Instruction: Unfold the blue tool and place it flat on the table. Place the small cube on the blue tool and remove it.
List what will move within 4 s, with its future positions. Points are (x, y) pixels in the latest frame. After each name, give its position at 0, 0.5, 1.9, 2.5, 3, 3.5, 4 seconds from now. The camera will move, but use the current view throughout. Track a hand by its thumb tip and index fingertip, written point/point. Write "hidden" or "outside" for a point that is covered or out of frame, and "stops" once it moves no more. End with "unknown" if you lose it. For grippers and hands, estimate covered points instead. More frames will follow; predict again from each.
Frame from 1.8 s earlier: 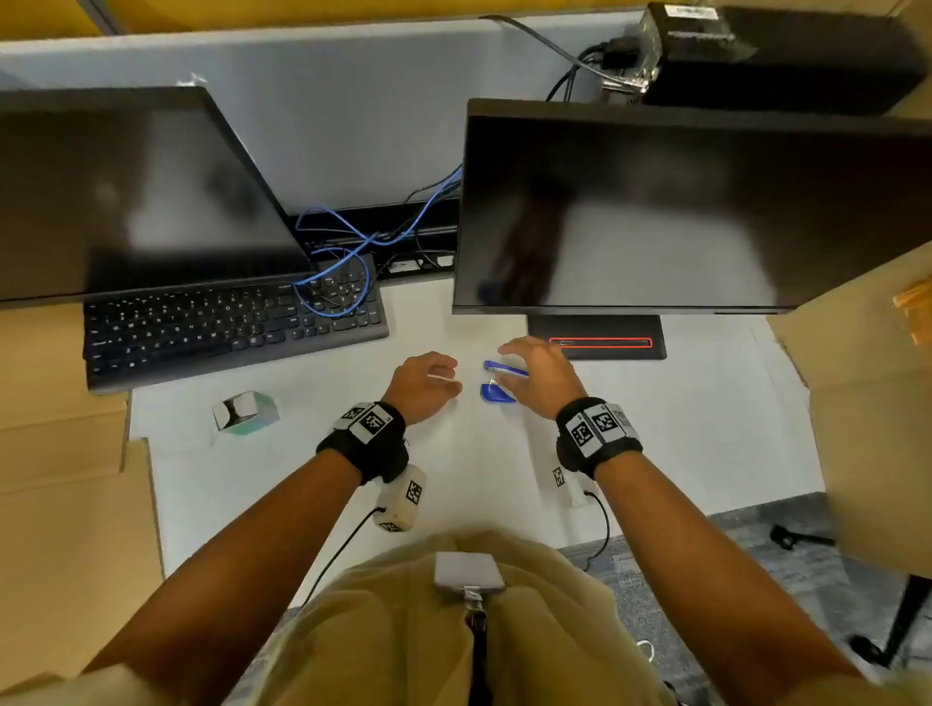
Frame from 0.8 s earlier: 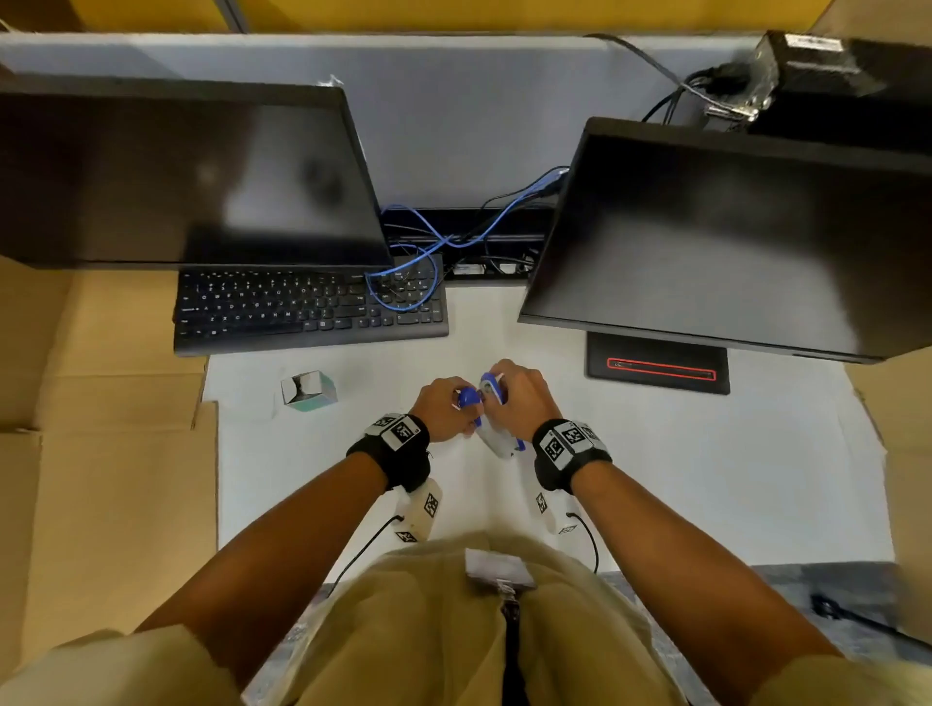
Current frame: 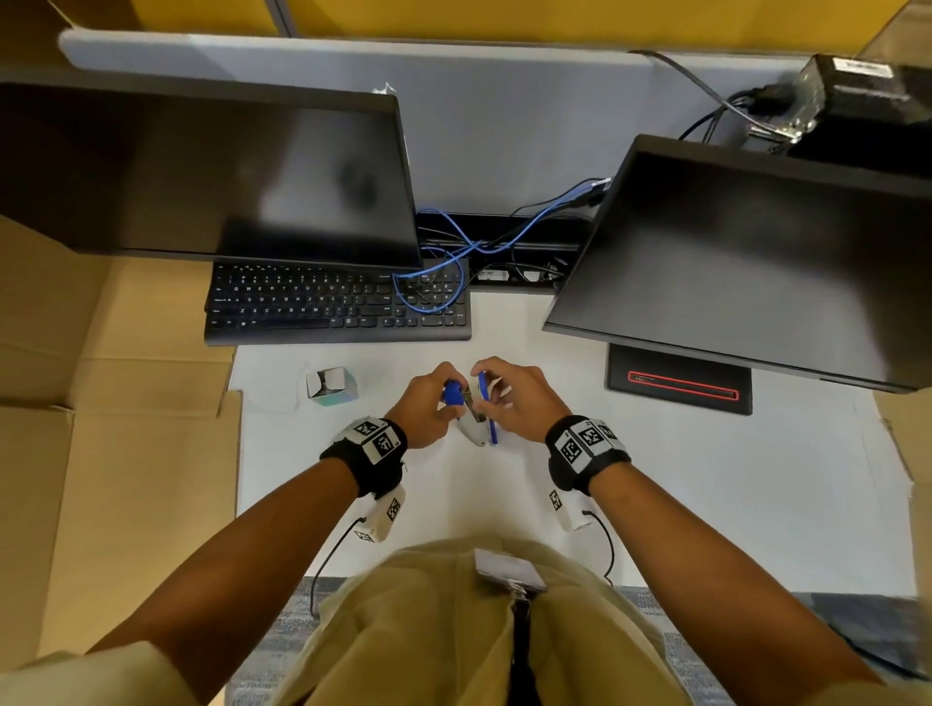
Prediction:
blue and grey stapler: (473, 408) (474, 411) (459, 427) (452, 427) (461, 427) stops
small white and teal staple box: (332, 386) (332, 386) (332, 386) (331, 383) (418, 374) (476, 388) (472, 394)
left hand: (461, 409)/(463, 388) (435, 415)/(432, 396) (397, 430)/(393, 420) (339, 404)/(328, 362) (428, 386)/(414, 373) (485, 412)/(471, 391) (483, 414)/(465, 398)
right hand: (475, 403)/(474, 376) (503, 399)/(497, 361) (517, 439)/(519, 426) (515, 436)/(515, 426) (506, 435)/(511, 417) (486, 400)/(480, 373) (492, 406)/(478, 391)

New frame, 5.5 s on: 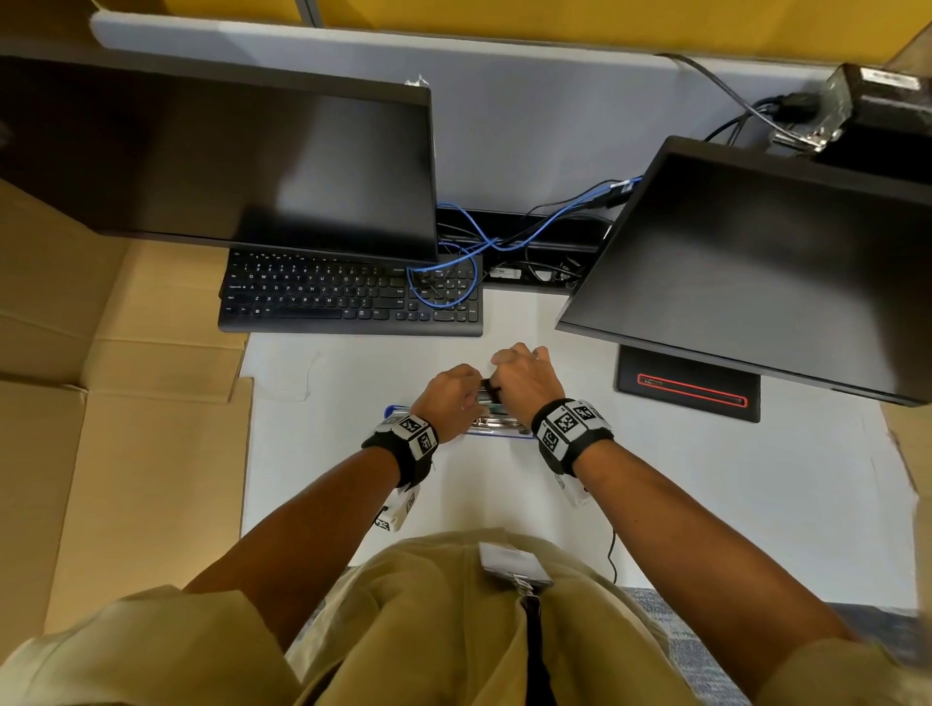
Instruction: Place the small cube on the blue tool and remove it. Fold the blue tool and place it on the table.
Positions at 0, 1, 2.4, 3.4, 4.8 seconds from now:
small white and teal staple box: (486, 390) (481, 386) (379, 360) stops
left hand: (482, 411)/(470, 406) (499, 392)/(488, 347) (371, 370)/(373, 346) (497, 424)/(493, 420) (467, 434)/(470, 414)
right hand: (502, 381)/(498, 392) (499, 388)/(502, 370) (511, 432)/(509, 420) (505, 429)/(505, 423) (522, 437)/(513, 430)

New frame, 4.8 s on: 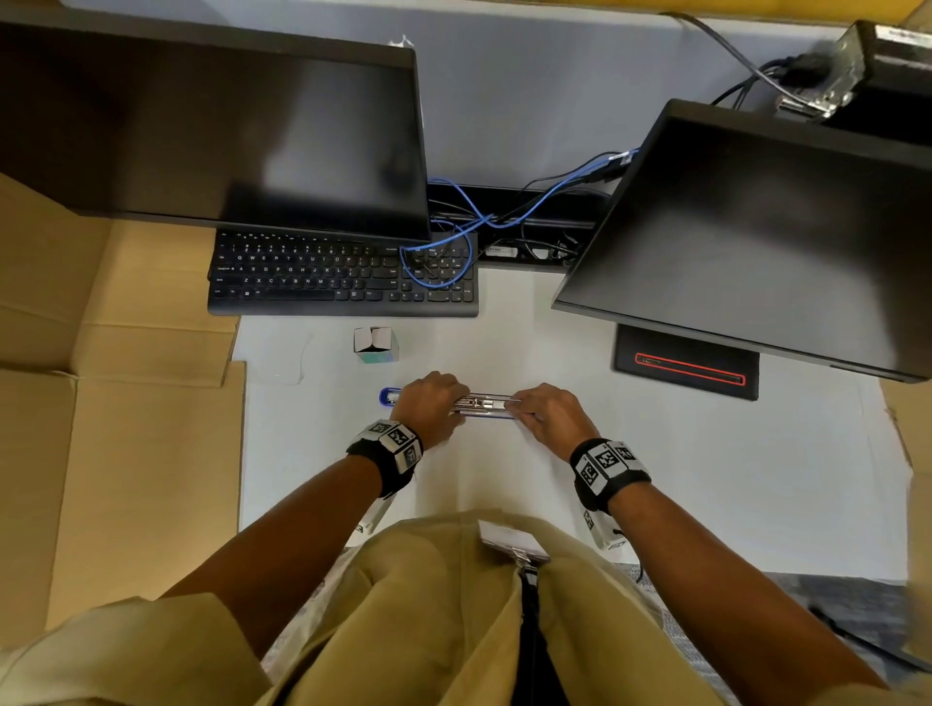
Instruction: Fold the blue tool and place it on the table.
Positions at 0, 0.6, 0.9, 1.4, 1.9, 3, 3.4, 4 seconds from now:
blue and grey stapler: (472, 403) (440, 408) (450, 408) (481, 410) (488, 414) (484, 388) (539, 359) (544, 358)
left hand: (463, 415)/(466, 396) (389, 418)/(393, 396) (422, 410)/(426, 383) (471, 413)/(476, 391) (478, 419)/(486, 398) (361, 359)/(368, 330) (339, 354)/(348, 327) (339, 355)/(349, 323)
right hand: (518, 418)/(509, 411) (496, 412)/(485, 409) (494, 413)/(486, 415) (496, 416)/(497, 399) (487, 428)/(488, 404) (502, 396)/(505, 378) (558, 368)/(568, 345) (560, 369)/(573, 346)

